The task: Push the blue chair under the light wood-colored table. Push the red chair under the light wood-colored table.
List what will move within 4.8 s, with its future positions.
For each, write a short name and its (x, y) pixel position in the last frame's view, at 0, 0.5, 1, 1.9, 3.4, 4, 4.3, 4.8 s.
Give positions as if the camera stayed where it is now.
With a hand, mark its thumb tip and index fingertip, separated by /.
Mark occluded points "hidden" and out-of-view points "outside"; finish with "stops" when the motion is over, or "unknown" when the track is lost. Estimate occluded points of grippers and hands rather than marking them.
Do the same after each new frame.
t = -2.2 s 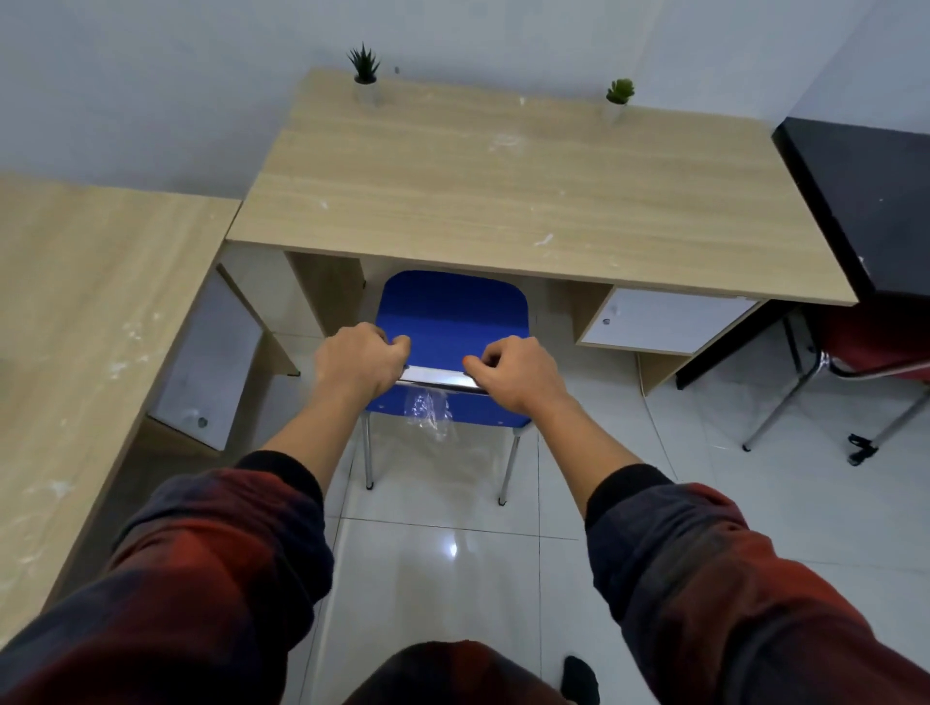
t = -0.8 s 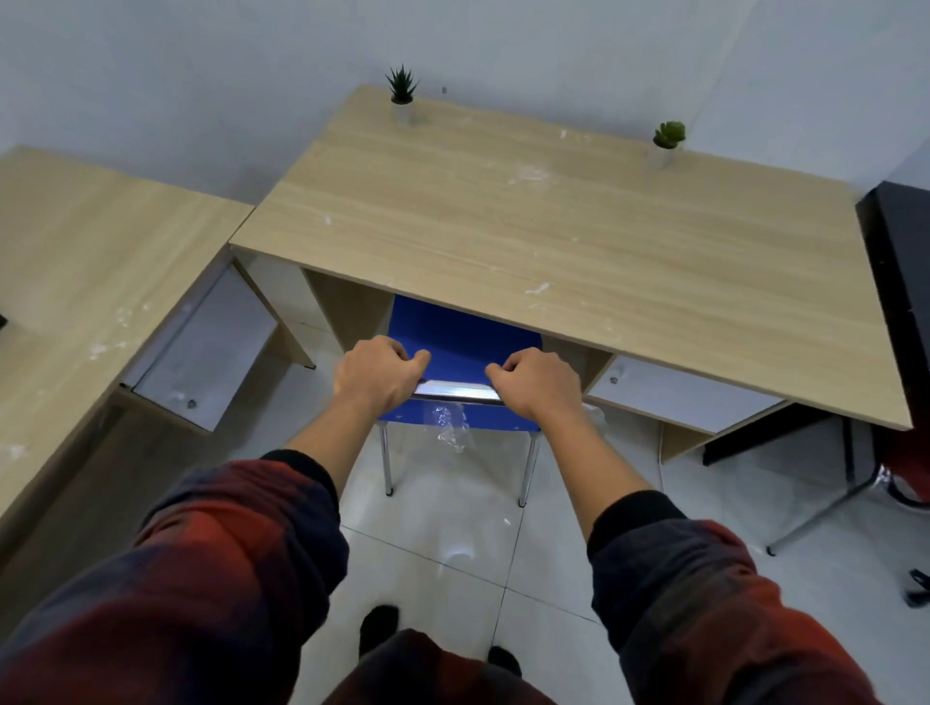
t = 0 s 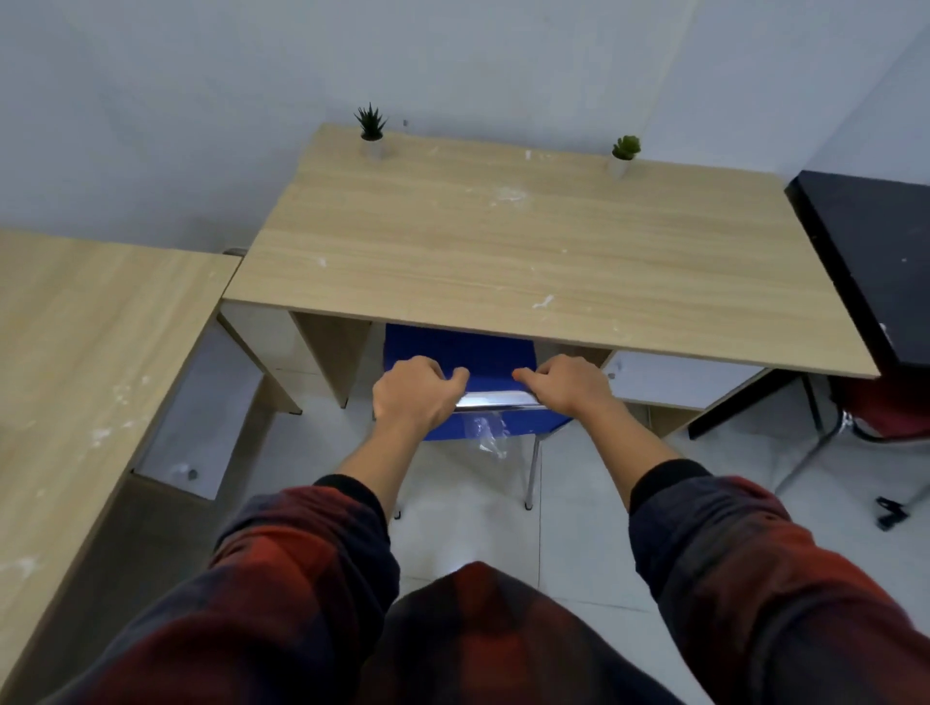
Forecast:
blue chair with chrome frame: (477, 390) (455, 396) (474, 385) (467, 377) (464, 364) stops
left hand: (458, 366)/(442, 392) (414, 387)/(404, 412) (438, 342)/(430, 362) (432, 306)/(425, 330) (508, 391)/(500, 368) (633, 608)/(621, 583) outside outside
right hand: (516, 369)/(545, 401) (488, 401)/(504, 429) (518, 371)/(527, 403) (511, 322)/(529, 351) (520, 373)/(526, 355) (664, 557)/(661, 570) (700, 676)/(691, 688) outside

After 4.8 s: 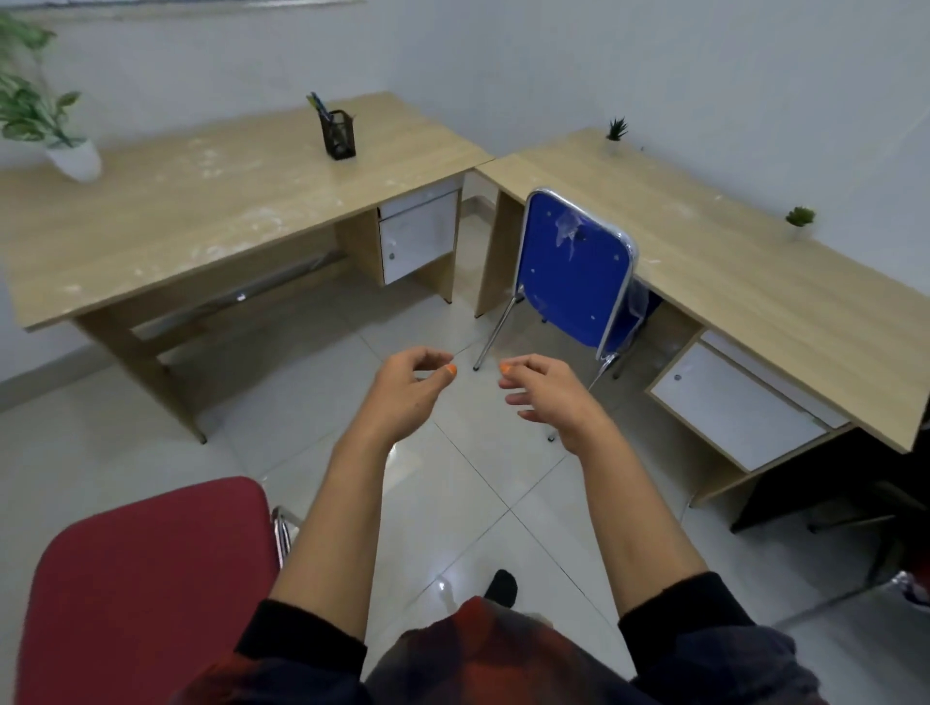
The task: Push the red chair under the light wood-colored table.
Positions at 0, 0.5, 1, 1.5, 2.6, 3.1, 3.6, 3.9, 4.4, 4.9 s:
red chair with chrome frame: (145, 596) (145, 596) (145, 596) (145, 596) (145, 596) (158, 633) (192, 613) (211, 626) (225, 637) (205, 614)
left hand: (451, 362)/(452, 355) (465, 501)/(463, 480) outside outside unknown
right hand: (505, 363)/(498, 368) (531, 502)/(519, 495) outside outside outside outside outside outside outside outside

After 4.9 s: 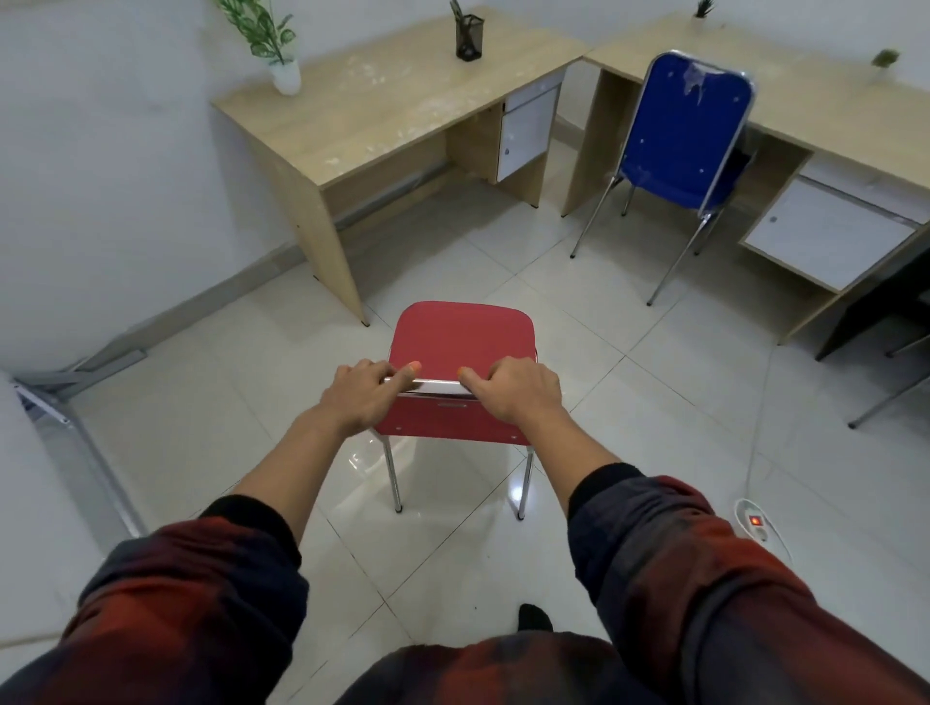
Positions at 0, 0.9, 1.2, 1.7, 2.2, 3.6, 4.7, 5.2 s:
red chair with chrome frame: (453, 390) (500, 354) (480, 338) (497, 306) (490, 295) (541, 250) (490, 232) (487, 229)
left hand: (417, 362)/(400, 381) (518, 311)/(493, 339) (486, 294)/(468, 321) (516, 245)/(497, 271) (508, 233)/(494, 257) (607, 167)/(602, 192) (516, 153)/(517, 169) (516, 147)/(515, 164)
right hand: (463, 367)/(501, 400) (569, 298)/(582, 322) (534, 283)/(558, 305) (563, 232)/(582, 253) (558, 216)/(577, 236) (633, 150)/(653, 155) (552, 137)/(572, 147) (545, 134)/(560, 151)

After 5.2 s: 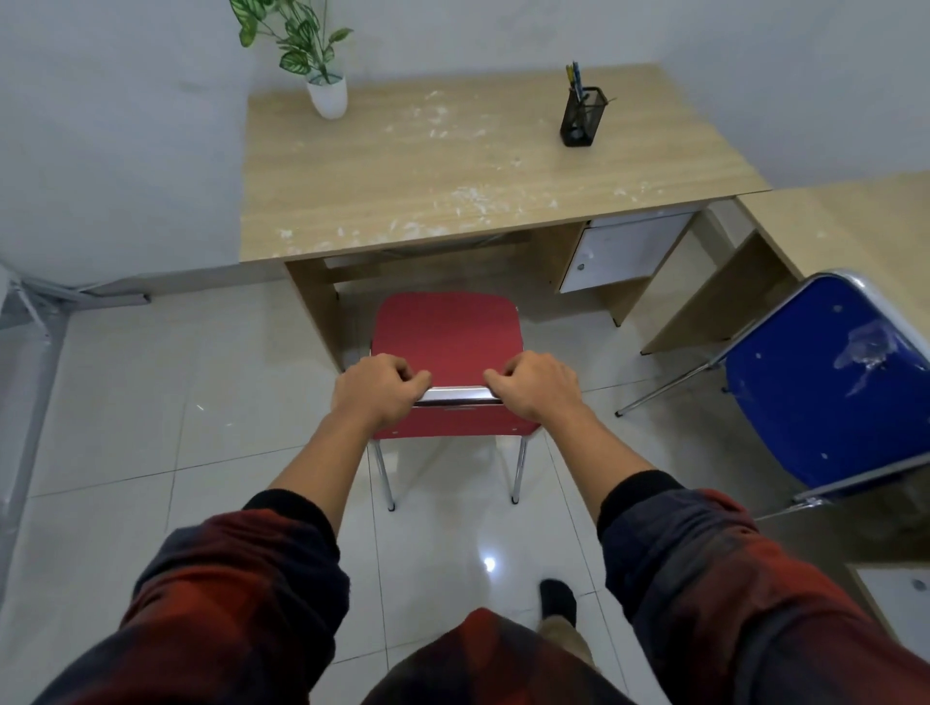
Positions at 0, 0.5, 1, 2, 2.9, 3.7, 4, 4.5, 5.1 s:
red chair with chrome frame: (450, 384) (490, 332) (513, 310) (483, 297) (494, 275) (413, 255) (434, 247) (473, 239) (480, 230)
left hand: (423, 371)/(406, 397) (460, 296)/(444, 327) (511, 301)/(494, 325) (436, 283)/(427, 304) (463, 263)/(458, 283) (372, 237)/(370, 248) (396, 222)/(391, 236) (460, 217)/(443, 244) (439, 211)/(436, 232)
right hand: (488, 367)/(511, 395) (520, 290)/(540, 315) (556, 288)/(574, 304) (494, 281)/(516, 300) (515, 257)/(529, 279) (434, 239)/(448, 265) (458, 224)/(474, 245) (502, 214)/(518, 234) (500, 203)/(518, 221)

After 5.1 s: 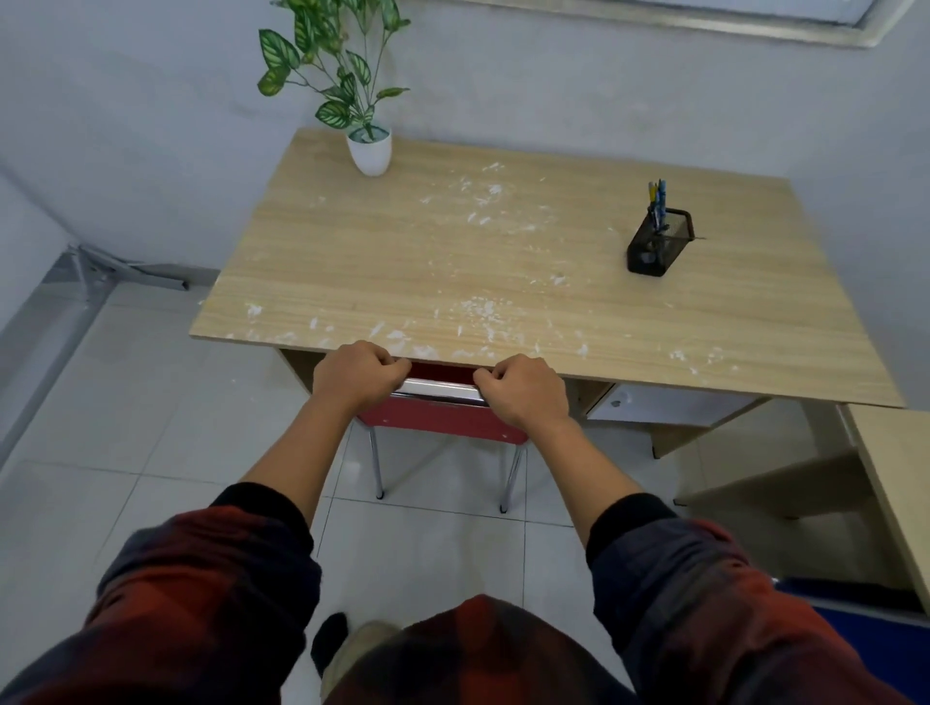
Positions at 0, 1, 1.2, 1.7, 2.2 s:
left hand: (400, 363)/(388, 387) (397, 360)/(382, 385) (401, 360)/(394, 381) (402, 347)/(389, 386) (411, 361)/(411, 357)
right hand: (482, 373)/(498, 403) (482, 374)/(494, 399) (489, 369)/(494, 397) (491, 372)/(508, 396) (461, 369)/(473, 377)

